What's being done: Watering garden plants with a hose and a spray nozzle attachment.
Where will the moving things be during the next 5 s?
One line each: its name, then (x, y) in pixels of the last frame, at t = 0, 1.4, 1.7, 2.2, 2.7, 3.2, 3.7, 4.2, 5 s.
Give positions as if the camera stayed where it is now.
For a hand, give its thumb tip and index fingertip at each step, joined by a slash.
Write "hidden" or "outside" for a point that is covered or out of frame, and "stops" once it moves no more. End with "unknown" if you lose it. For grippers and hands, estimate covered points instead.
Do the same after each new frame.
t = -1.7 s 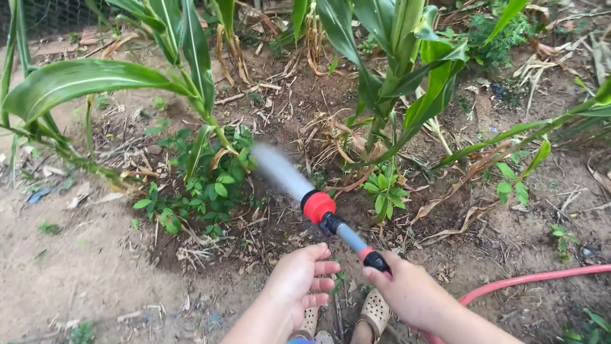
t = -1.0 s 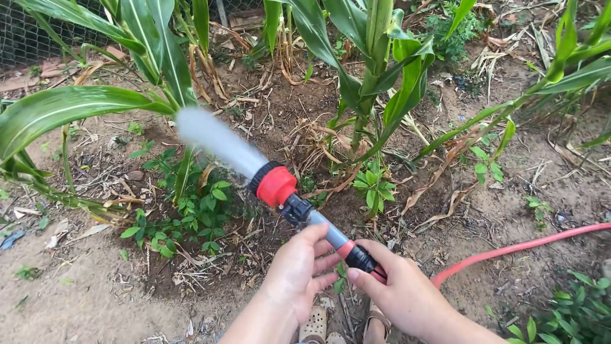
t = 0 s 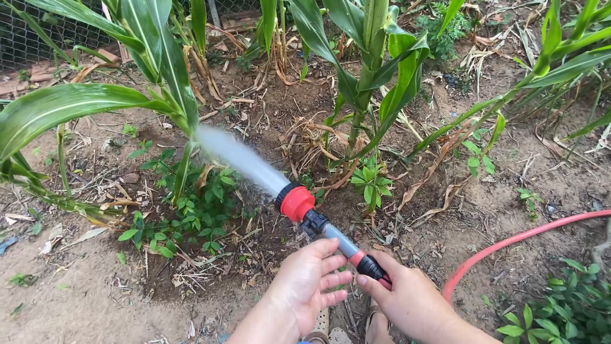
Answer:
red and gray spray nozzle: (322, 227) (339, 247) (340, 250) (340, 249) (339, 243) (327, 238) (338, 250) (355, 264) (354, 227)
red garden hose: (516, 238) (521, 244) (519, 244) (517, 240) (519, 244) (530, 244) (550, 253) (580, 279) (578, 301)
left hand: (327, 241)/(342, 247) (336, 259)/(346, 265) (335, 262)/(346, 270) (339, 270)/(348, 276) (336, 273)/(342, 276) (344, 265)/(347, 271) (371, 278)/(382, 289) (398, 305)/(401, 291) (408, 298)/(417, 280)
right hand: (366, 285)/(364, 263) (382, 299)/(379, 284) (383, 302)/(383, 290) (382, 301)/(381, 292) (382, 293)/(381, 286) (367, 291)/(367, 279) (382, 305)/(376, 287) (405, 313)/(395, 304) (403, 302)/(394, 270)

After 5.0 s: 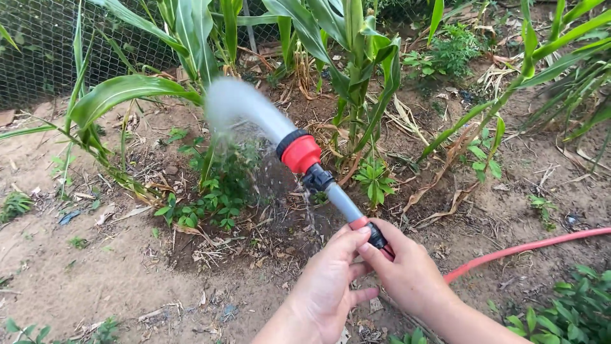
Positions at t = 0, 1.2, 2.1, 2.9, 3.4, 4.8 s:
red and gray spray nozzle: (324, 183) (324, 219) (449, 44) (436, 100) (414, 134) (408, 227)
red garden hose: (520, 248) (518, 242) outside (608, 194) (575, 180) (547, 217)
left hand: (358, 232)/(373, 225) (361, 261)/(374, 256) (484, 138)/(493, 119) (462, 167)/(471, 161) (438, 186)/(450, 183) (426, 269)/(437, 281)
right hand: (367, 253)/(365, 230) (369, 279)/(363, 259) (460, 143)/(449, 132) (450, 179)/(439, 172) (431, 197)/(424, 194) (431, 276)/(427, 285)

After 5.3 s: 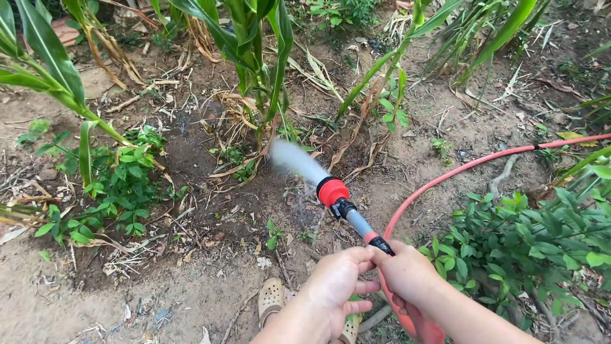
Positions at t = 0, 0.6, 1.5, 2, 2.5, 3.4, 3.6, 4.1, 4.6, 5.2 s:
red and gray spray nozzle: (348, 212) (364, 216) (366, 217) (363, 219) (351, 213) (344, 132) (340, 103) (344, 54) (349, 71) (352, 107)
red garden hose: (453, 172) (466, 172) (470, 185) (472, 189) (457, 189) (494, 185) (504, 188) (525, 189) (519, 180) (506, 179)
left hand: (367, 252)/(380, 258) (386, 255)/(397, 262) (401, 263)/(411, 264) (398, 266)/(408, 266) (387, 263)/(398, 262) (400, 231)/(398, 196) (420, 225)/(422, 190) (451, 227)/(438, 168) (433, 226)/(420, 165) (416, 226)/(414, 183)
right hand: (375, 249)/(371, 262) (391, 252)/(383, 265) (393, 255)/(388, 272) (392, 260)/(386, 276) (379, 255)/(372, 268) (373, 198)/(364, 202) (376, 180)/(367, 185) (384, 150)/(370, 156) (387, 157)/(377, 170) (384, 176)/(379, 190)

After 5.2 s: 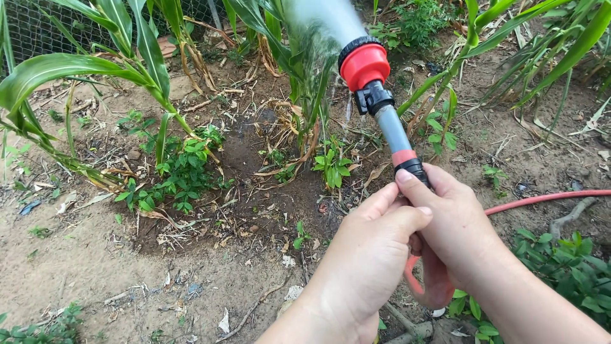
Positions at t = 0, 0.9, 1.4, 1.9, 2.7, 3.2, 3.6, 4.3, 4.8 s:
red and gray spray nozzle: (380, 106) (368, 169) (373, 191) (369, 210) (374, 223) (373, 226) (369, 220) (361, 159) (358, 78)
red garden hose: (535, 200) (517, 209) (507, 213) (497, 217) (496, 217) (497, 217) (490, 217) (538, 215) (561, 198)
left hand: (417, 217)/(430, 184) (408, 240)/(428, 241) (394, 257)/(415, 266) (390, 273)/(406, 280) (399, 286)/(413, 294) (401, 287)/(415, 297) (397, 285)/(413, 292) (389, 228)/(405, 230) (392, 136)/(408, 144)
right hand: (406, 179)/(398, 192) (403, 226)/(393, 237) (402, 247)/(391, 256) (398, 263)/(387, 272) (400, 275)/(392, 281) (401, 275)/(391, 286) (400, 274)/(388, 279) (398, 225)/(387, 232) (389, 164)/(379, 176)

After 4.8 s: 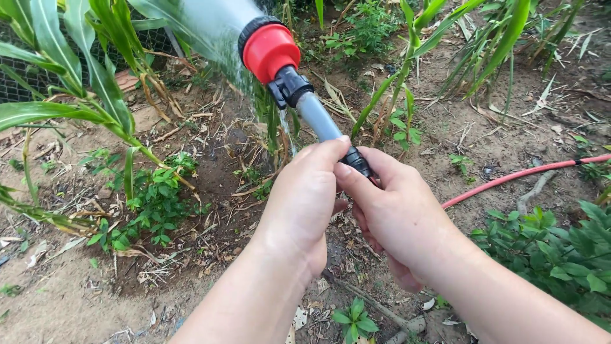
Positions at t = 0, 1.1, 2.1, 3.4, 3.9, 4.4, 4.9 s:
red and gray spray nozzle: (297, 94) outside (429, 90) (412, 163) (417, 171) (404, 172) (396, 173)
red garden hose: (501, 181) (551, 56) (471, 115) (494, 158) (500, 159) (484, 163) (485, 164)
left hand: (336, 146)/(356, 150) (443, 90)/(477, 116) (416, 168)/(429, 207) (411, 241)/(431, 279) (415, 251)/(430, 288) (407, 250)/(423, 286) (406, 253)/(422, 274)
right hand: (344, 171)/(338, 183) (470, 54)/(454, 65) (428, 135)/(413, 149) (418, 202)/(403, 218) (421, 211)/(405, 222) (411, 209)/(399, 224) (407, 209)/(393, 223)

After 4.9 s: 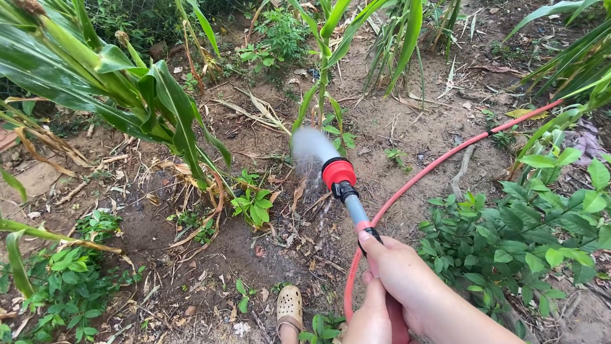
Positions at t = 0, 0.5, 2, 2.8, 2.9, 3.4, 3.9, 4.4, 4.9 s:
red and gray spray nozzle: (347, 195) (375, 187) (405, 26) (395, 72) (391, 83) (363, 134) (357, 161) (354, 142) (415, 17)
red garden hose: (425, 171) (431, 167) (508, 128) (482, 145) (478, 148) (454, 164) (436, 167) (441, 148) (477, 68)
left hand: (375, 272)/(394, 285) (382, 259)/(416, 293) (397, 172)/(434, 237) (396, 207)/(427, 243) (393, 211)/(424, 244) (372, 227)/(410, 259) (374, 240)/(421, 264) (366, 217)/(412, 251) (397, 142)/(404, 177)
right hand: (368, 236)/(358, 253) (388, 229)/(376, 249) (409, 120)/(393, 136) (405, 155)/(389, 173) (402, 162)/(387, 181) (378, 191)/(366, 208) (375, 205)/(367, 229) (375, 182)/(364, 199) (411, 89)/(399, 92)

